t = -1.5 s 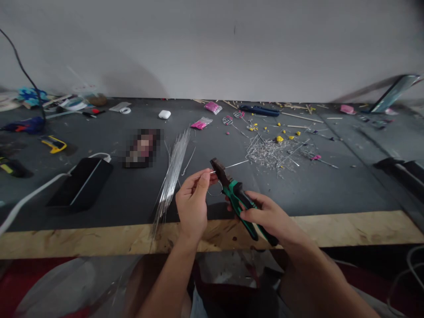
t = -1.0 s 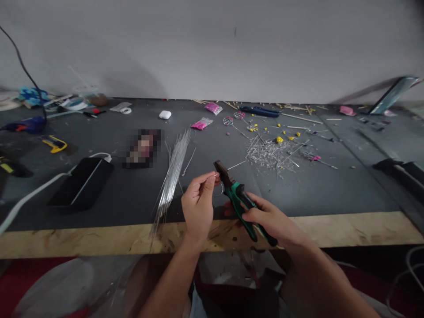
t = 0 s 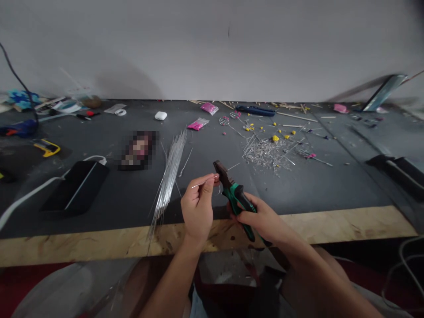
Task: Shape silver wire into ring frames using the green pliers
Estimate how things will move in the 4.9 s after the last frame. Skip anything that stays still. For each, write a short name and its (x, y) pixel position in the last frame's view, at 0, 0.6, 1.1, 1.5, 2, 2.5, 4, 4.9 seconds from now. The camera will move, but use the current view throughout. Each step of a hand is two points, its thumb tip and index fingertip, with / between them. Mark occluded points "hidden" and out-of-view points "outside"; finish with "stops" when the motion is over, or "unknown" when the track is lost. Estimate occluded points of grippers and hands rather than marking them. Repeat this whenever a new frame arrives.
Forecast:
green-handled pliers: (237, 198) (238, 196) (256, 178) stops
silver wire piece: (206, 180) (202, 179) (200, 171) (225, 180) (238, 195) (211, 182) (227, 193) (221, 191)
silver wire offcut: (234, 166) (229, 165) (229, 165) (259, 178) (253, 173) (251, 159) (221, 143) (221, 143)
left hand: (211, 180)/(214, 176) (205, 177)/(207, 173) (190, 175)/(193, 174) (212, 178)/(214, 179) (234, 190)/(236, 193) (216, 187)/(220, 188) (226, 195)/(223, 195) (202, 185)/(205, 186)
right hand: (238, 216)/(232, 212) (240, 213)/(230, 199) (258, 194)/(255, 192) (256, 183)/(251, 171) (248, 181)/(245, 186) (258, 162)/(253, 164) (234, 191)/(234, 197) (227, 190)/(230, 196)

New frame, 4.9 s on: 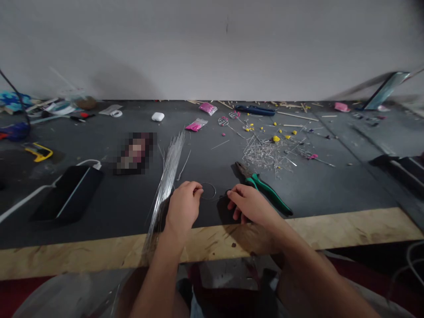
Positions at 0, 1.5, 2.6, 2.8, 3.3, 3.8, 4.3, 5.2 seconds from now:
silver wire ring: (208, 191) (198, 194) (233, 190) (238, 189) (243, 190) (240, 191) (237, 192) (256, 189)
left hand: (201, 190)/(205, 190) (199, 200)/(197, 188) (223, 190)/(225, 186) (227, 189)/(230, 188) (229, 190)/(228, 184) (226, 190)/(228, 188) (225, 192)/(226, 197) (209, 206)/(221, 195)
right hand: (227, 194)/(230, 201) (224, 196)/(221, 197) (237, 187)/(234, 188) (241, 186)/(239, 187) (240, 189)/(237, 190) (237, 190)/(233, 192) (233, 191)/(229, 191) (255, 183)/(253, 187)

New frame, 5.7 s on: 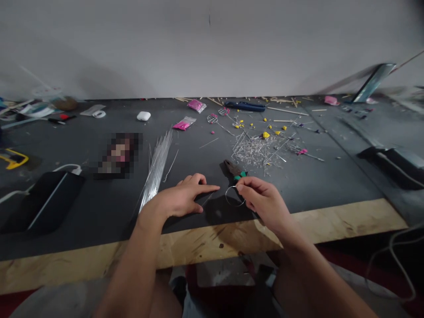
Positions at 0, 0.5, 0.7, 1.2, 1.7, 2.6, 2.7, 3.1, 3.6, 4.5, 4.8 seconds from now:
silver wire ring: (235, 196) (233, 198) (234, 198) (228, 197) (224, 200) (220, 201) (219, 202) (219, 201) (218, 196) stops
silver wire piece: (210, 196) (210, 196) (210, 196) (200, 203) (215, 199) (218, 188) (218, 189) (216, 188) (216, 190) (218, 190) (216, 194)
left hand: (200, 209)/(220, 189) (198, 209)/(218, 187) (198, 209)/(217, 188) (204, 199)/(209, 190) (218, 200)/(222, 198) (221, 193)/(221, 190) (222, 193)/(221, 190) (216, 191)/(219, 192) (216, 194)/(218, 191) (215, 193)/(218, 192) (219, 198)/(221, 190)
right hand: (238, 186)/(238, 192) (237, 186)/(236, 192) (237, 186)/(236, 193) (231, 186)/(232, 193) (226, 190)/(228, 195) (224, 191)/(222, 194) (223, 192)/(221, 195) (224, 190)/(222, 196) (222, 193)/(219, 196) (220, 193)/(219, 196) (222, 190)/(221, 195)

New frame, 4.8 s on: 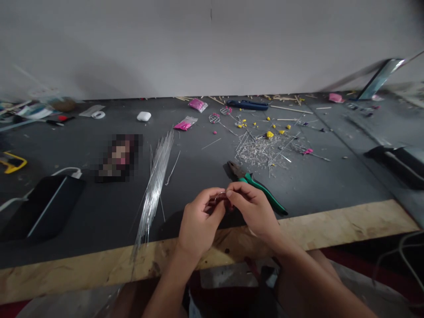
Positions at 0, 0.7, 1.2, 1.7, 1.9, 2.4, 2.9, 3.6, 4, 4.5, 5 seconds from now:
silver wire ring: (225, 200) (230, 207) (225, 221) (218, 209) (217, 204) (217, 201) hidden hidden (222, 205) (223, 198) (220, 201)
silver wire piece: (223, 198) (220, 207) (214, 208) (213, 185) (214, 186) (212, 182) hidden hidden (228, 215) (226, 201) (216, 207)
left hand: (224, 202)/(226, 193) (220, 213)/(225, 210) (207, 201)/(216, 206) (213, 194)/(216, 197) (216, 197)/(219, 196) (216, 196)/(218, 193) (216, 201)/(223, 196) (218, 196)/(222, 199) (230, 216)/(223, 199) (232, 212)/(224, 203) (232, 213)/(226, 208)
right hand: (228, 193)/(227, 198) (230, 194)/(230, 200) (221, 207)/(222, 213) (223, 198)/(220, 201) (221, 199)/(216, 204) (222, 197)/(218, 200) (223, 196)/(220, 198) (224, 197)/(220, 200) (225, 195)/(221, 200) (228, 189)/(226, 193) (224, 194)/(223, 198)

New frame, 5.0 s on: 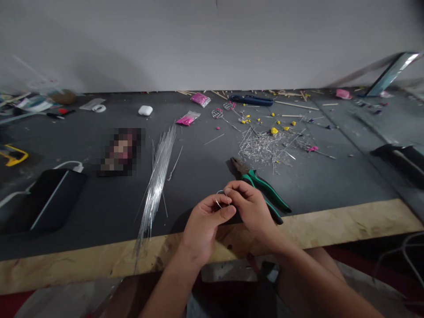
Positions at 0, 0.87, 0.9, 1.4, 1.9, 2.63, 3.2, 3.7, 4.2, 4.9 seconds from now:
silver wire ring: (223, 197) (227, 197) (227, 197) (225, 199) (225, 201) (228, 200) (228, 200) (230, 199) (230, 204) (230, 206)
silver wire piece: (219, 203) (231, 196) (231, 196) (227, 196) (227, 194) (229, 194) (228, 193) (233, 188) stops
left hand: (236, 209)/(230, 204) (238, 207)/(233, 208) (238, 208)/(233, 209) (229, 201)/(226, 199) (226, 203)/(226, 203) (227, 198)/(228, 199) (228, 196)/(228, 196) (228, 197)/(231, 200) (226, 203)/(231, 205) (225, 205)/(229, 206)
right hand: (228, 190)/(226, 194) (234, 191)/(231, 195) (234, 191)/(231, 195) (232, 195)/(228, 199) (232, 198)/(229, 201) (233, 196)/(231, 201) (234, 196)/(229, 200) (236, 199)/(231, 198) (236, 205)/(231, 203) (236, 206)/(231, 204)

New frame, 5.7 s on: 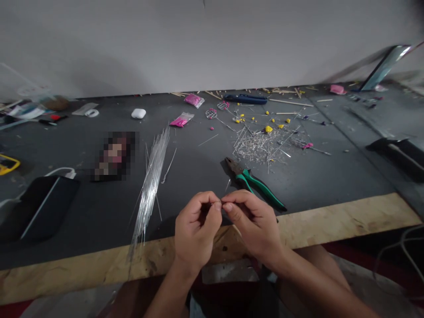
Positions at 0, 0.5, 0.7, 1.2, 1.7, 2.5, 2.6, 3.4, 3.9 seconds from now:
green-handled pliers: (251, 182) (251, 182) (251, 182) (251, 182) (251, 182) (251, 182) (251, 182) (252, 182) (242, 221)
silver wire ring: (221, 205) (219, 202) (219, 197) (220, 199) (218, 204) (217, 211) (212, 208) (187, 213) (188, 202)
silver wire piece: (227, 188) (223, 190) (224, 188) (224, 187) (221, 193) (217, 193) (218, 195) (197, 198) (192, 187)
left hand: (216, 204)/(220, 206) (216, 203)/(220, 206) (216, 198)/(220, 199) (219, 198)/(222, 202) (219, 205)/(219, 208) (223, 208)/(224, 210) (219, 205)/(220, 207) (193, 207)/(195, 209) (194, 197)/(197, 197)
right hand: (225, 207)/(221, 206) (224, 202)/(221, 204) (224, 198)/(221, 199) (226, 197)/(222, 201) (226, 202)/(224, 206) (227, 199)/(227, 206) (232, 195)/(229, 194) (254, 197)/(253, 190) (261, 255)/(250, 249)

